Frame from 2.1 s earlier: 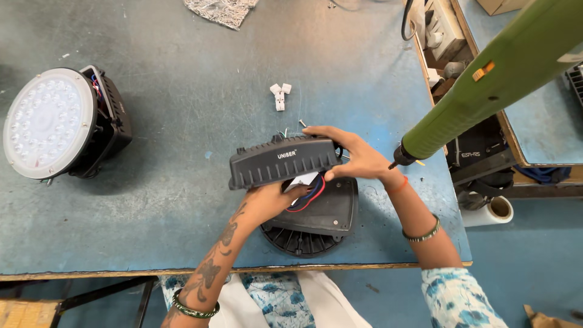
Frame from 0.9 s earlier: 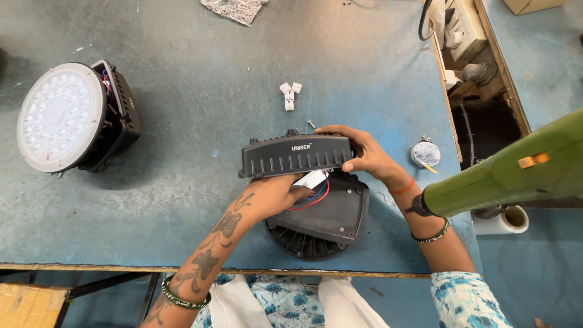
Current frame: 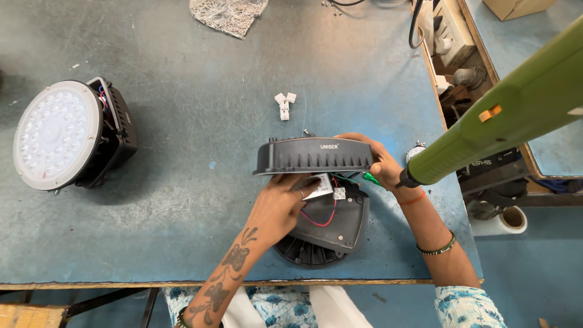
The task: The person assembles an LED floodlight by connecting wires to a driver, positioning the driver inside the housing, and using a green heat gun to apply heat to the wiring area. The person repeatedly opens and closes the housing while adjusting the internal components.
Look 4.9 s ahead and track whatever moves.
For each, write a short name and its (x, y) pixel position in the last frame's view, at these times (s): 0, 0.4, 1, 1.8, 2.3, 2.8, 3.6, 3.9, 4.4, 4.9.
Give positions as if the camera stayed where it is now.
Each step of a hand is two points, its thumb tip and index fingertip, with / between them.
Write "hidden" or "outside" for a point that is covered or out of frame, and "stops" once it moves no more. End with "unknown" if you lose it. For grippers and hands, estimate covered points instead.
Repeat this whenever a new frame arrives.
black UNISER housing cover: (314, 155) (304, 165) (305, 168) (334, 144) (334, 149) (335, 155) (339, 147) (333, 160) (331, 166) (336, 152)
white LED driver: (316, 188) (294, 193) (302, 185) (313, 175) (318, 174) (320, 178) (318, 175) (320, 181) (320, 190) (319, 177)
left hand: (296, 205)/(318, 183) (300, 198)/(302, 185) (291, 201)/(292, 191) (307, 192)/(305, 164) (307, 191)/(309, 162) (308, 194)/(311, 167) (307, 190)/(309, 161) stops
right hand: (372, 174)/(338, 138) (339, 206)/(336, 146) (338, 215)/(342, 168) (382, 164)/(368, 131) (384, 166)/(366, 134) (384, 174)/(370, 142) (389, 170)/(376, 141) (387, 178)/(370, 145) (384, 181)/(367, 148) (388, 168)/(372, 140)

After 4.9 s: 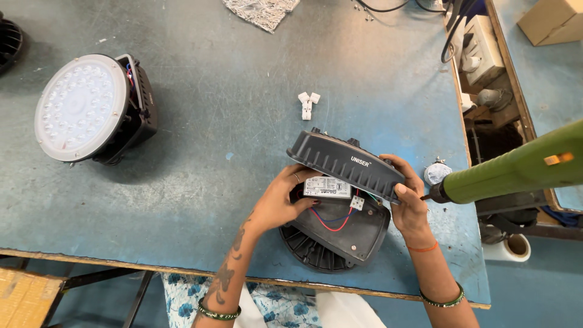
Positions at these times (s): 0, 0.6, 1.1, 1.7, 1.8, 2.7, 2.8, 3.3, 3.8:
black UNISER housing cover: (346, 165) (348, 157) (346, 157) (354, 152) (357, 152) (356, 159) (353, 168) (356, 158) (357, 158)
white LED driver: (327, 188) (322, 163) (315, 166) (316, 168) (313, 168) (318, 177) (326, 185) (330, 178) (342, 180)
left hand: (312, 203)/(319, 172) (311, 193)/(301, 158) (307, 196)/(302, 169) (313, 196)/(311, 169) (313, 196)/(313, 167) (319, 195)/(330, 170) (322, 198)/(333, 176) (345, 207)/(354, 183) (335, 174)/(338, 167)
right hand: (398, 188)/(384, 157) (397, 179)/(385, 149) (393, 179)/(383, 152) (398, 174)/(389, 147) (401, 172)/(390, 146) (406, 183)/(390, 154) (409, 186)/(390, 156) stops

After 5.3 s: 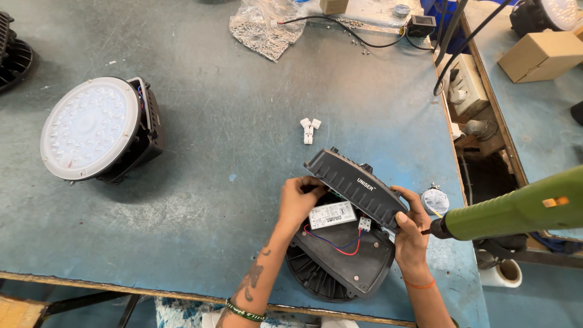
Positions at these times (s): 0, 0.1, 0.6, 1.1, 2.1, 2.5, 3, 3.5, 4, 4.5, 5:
black UNISER housing cover: (356, 188) (356, 187) (354, 188) (354, 190) (334, 191) (333, 183) stops
white LED driver: (332, 215) (332, 215) (332, 215) (332, 215) (332, 215) (332, 215) (318, 227) (318, 221) (319, 220) (325, 224) (330, 223)
left hand: (322, 190)/(322, 185) (317, 183)/(322, 182) (334, 196)/(329, 187) (345, 206)/(347, 196) (315, 199)/(312, 191) (318, 198)/(310, 186) (311, 201)/(315, 191) (310, 198)/(314, 188) (307, 199)/(312, 192) stops
right hand: (398, 217)/(395, 189) (398, 217)/(395, 188) (397, 217)/(394, 188) (398, 218)/(394, 189) (392, 189)/(386, 181) (361, 269)/(359, 253) (337, 240)/(317, 210) (336, 239)/(327, 208) (342, 232)/(332, 206) (335, 237)/(330, 205) (328, 238)/(333, 198)

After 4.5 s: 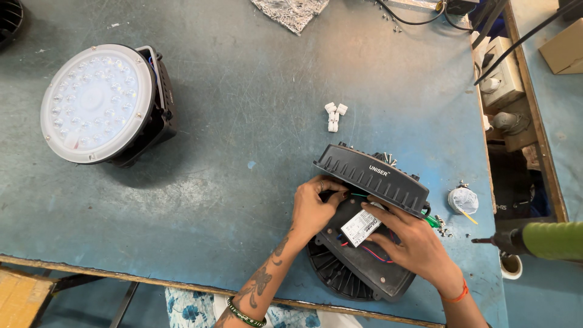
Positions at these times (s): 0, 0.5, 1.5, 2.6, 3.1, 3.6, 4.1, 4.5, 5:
black UNISER housing cover: (373, 178) (373, 178) (373, 178) (356, 200) (358, 199) (359, 203) (360, 201) stops
white LED driver: (362, 225) (363, 223) (353, 220) (353, 220) (353, 220) (351, 228) stops
left hand: (341, 194)/(344, 186) (340, 196)/(343, 189) (339, 198)/(343, 191) (334, 201)/(333, 194) (330, 224)/(330, 213) (348, 252)/(351, 218) (310, 228)/(313, 210) (316, 233)/(324, 222) (335, 248)/(325, 215)
right hand: (369, 239)/(367, 205) (362, 239)/(371, 198) (407, 222)/(409, 214) (372, 207)/(379, 169) (376, 203)/(380, 169) (381, 209)/(385, 172) (381, 206)/(386, 171) (379, 205)/(387, 168) (384, 203)/(392, 164)

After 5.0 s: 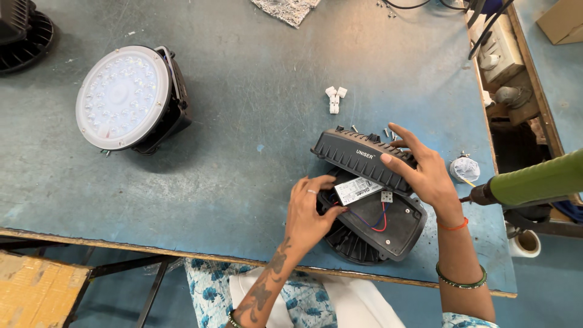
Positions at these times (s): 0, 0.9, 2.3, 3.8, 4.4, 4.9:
black UNISER housing cover: (364, 159) (352, 166) (360, 203) (355, 199) (363, 200) (364, 195)
white LED driver: (357, 190) (349, 203) (350, 221) stops
black finned floodlight base: (371, 221) (360, 228) (367, 239) stops
left hand: (343, 207)/(332, 177) (340, 221)/(329, 201) (359, 247)/(340, 226) outside (282, 284)/(281, 278) (302, 215)/(293, 197)
right hand: (384, 159)/(391, 127) (372, 165)/(366, 147) (382, 216)/(380, 174) (405, 197)/(390, 170) (410, 194)/(396, 171) (405, 194)/(394, 168)

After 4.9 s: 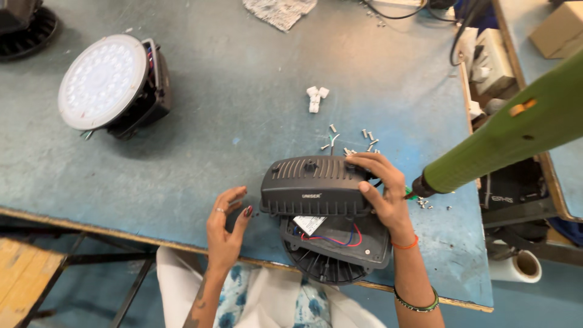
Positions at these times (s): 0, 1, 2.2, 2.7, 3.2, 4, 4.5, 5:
black UNISER housing cover: (316, 187) (305, 188) (312, 160) (315, 152) (320, 156) (306, 160) (305, 170) (304, 181)
left hand: (251, 208)/(244, 188) (251, 285)/(246, 263) (259, 169)/(267, 136) (274, 150)/(271, 116) (293, 187)/(307, 177) (291, 182)/(299, 174) (275, 199)/(282, 194) (267, 229)/(268, 220)
right hand: (357, 184)/(352, 159) (340, 231)/(348, 210) (351, 182)/(359, 151) (357, 164)/(367, 143) (355, 170)/(364, 146) (401, 242)/(403, 240) (305, 252)/(298, 232) (296, 245)/(288, 212)

